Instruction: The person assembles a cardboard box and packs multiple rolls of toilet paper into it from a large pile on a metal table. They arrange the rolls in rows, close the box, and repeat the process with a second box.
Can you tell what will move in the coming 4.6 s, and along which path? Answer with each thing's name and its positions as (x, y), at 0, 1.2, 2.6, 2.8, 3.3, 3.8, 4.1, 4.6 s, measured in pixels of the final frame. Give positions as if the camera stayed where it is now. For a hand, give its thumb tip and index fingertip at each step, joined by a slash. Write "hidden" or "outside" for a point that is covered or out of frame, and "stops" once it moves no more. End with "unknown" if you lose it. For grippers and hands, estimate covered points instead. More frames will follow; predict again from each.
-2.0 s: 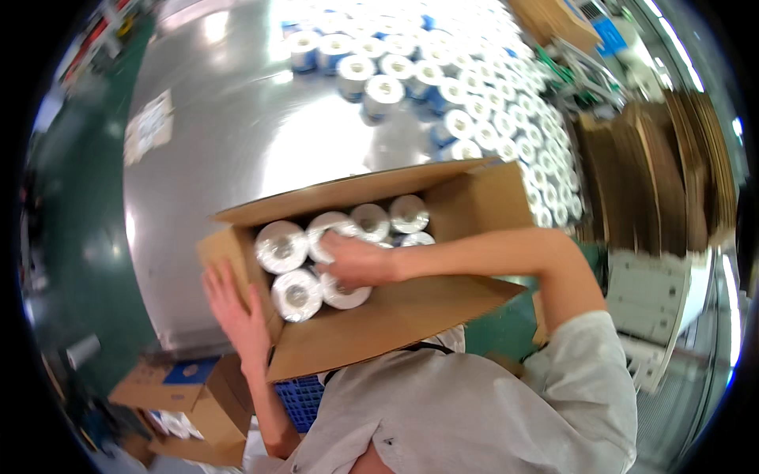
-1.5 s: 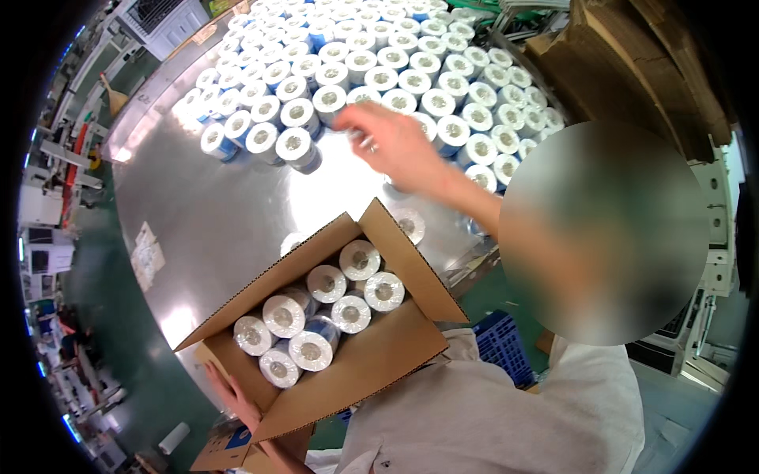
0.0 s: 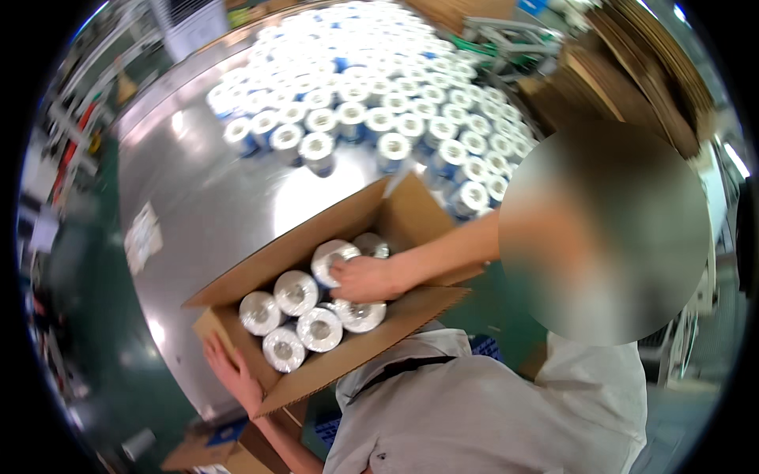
brown cardboard box: (326, 296) (328, 302) (334, 311) (336, 319) (339, 315) (290, 326) (313, 302) (323, 300)
pair of wrapped toilet rolls: hidden (476, 153) (380, 264) stops
pair of wrapped toilet rolls: hidden (383, 141) (384, 135) (382, 138) (376, 153) (278, 317) (247, 349) (257, 341)
left hand: (237, 349)/(214, 333) (232, 357)/(209, 339) (234, 359)/(211, 342) (231, 360)/(209, 341) (236, 358)/(211, 340) (239, 348)/(218, 331) (236, 349)/(219, 332) (259, 355)/(244, 325)
right hand: (362, 303)/(343, 290) (498, 157)/(491, 142) (391, 141)/(378, 132) (388, 149)/(373, 138) (384, 151)/(381, 139) (339, 257)/(306, 237) (280, 348)/(264, 335) (421, 183)/(413, 172)

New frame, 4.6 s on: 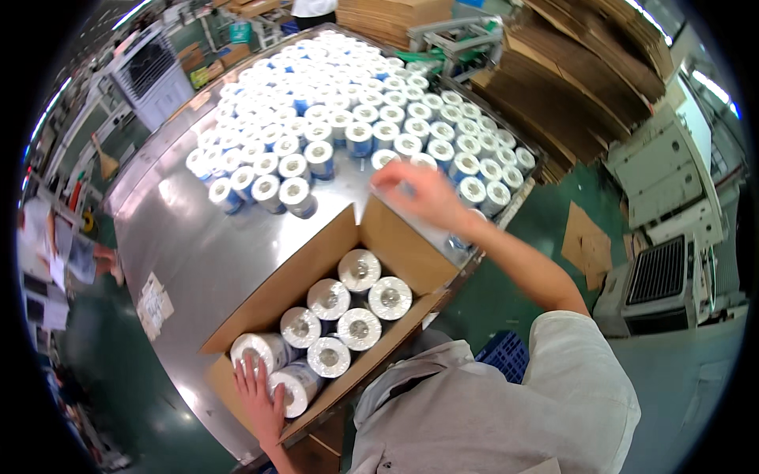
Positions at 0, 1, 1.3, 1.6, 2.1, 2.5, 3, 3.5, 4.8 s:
brown cardboard box: (332, 326) (326, 327) (328, 321) (312, 337) (325, 329) (333, 330) (331, 331) (329, 332) (337, 328)
pair of wrapped toilet rolls: hidden (471, 217) (450, 169) (410, 244) (308, 341) stops
pair of wrapped toilet rolls: hidden hidden hidden hidden hidden hidden (398, 251) (401, 208) (336, 309)
right hand: (393, 202)/(383, 193) (469, 224)/(467, 211) (475, 165)/(473, 150) (405, 226)/(386, 208) (323, 354)/(304, 345) (335, 178)/(326, 167) (399, 251)/(394, 239) (395, 218)/(395, 207) (400, 175)/(390, 165)

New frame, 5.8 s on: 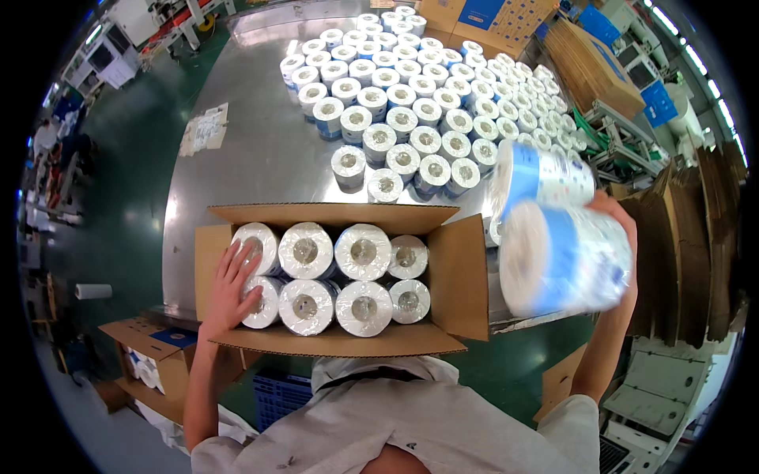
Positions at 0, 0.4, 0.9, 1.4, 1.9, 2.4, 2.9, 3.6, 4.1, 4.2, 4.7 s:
brown cardboard box: (338, 281) (334, 275) (317, 280) (317, 280) (320, 280) (331, 278) (327, 269) (332, 273) (343, 272) (334, 277) (344, 267)
pair of wrapped toilet rolls: (555, 225) (438, 276) (430, 281) (425, 278) (413, 277) hidden hidden hidden hidden hidden hidden
left hand: (259, 288)/(259, 257) (264, 289)/(264, 257) (283, 298)/(290, 268) (330, 298)/(348, 264) (200, 265)/(205, 257) (265, 277)/(246, 244) (278, 285)/(262, 253) (254, 246)/(232, 224) (237, 242)/(228, 230) (236, 250)/(229, 242) (248, 246)/(240, 257)
right hand: (572, 240)/(572, 213) (468, 297)/(451, 272) (457, 306)/(443, 279) (437, 298)/(426, 275) (450, 292)/(473, 251) (385, 345)/(397, 309) (404, 233)/(399, 200) (399, 290)/(406, 254) (422, 261)/(440, 234) (415, 263)/(432, 236) (442, 244)/(426, 240)

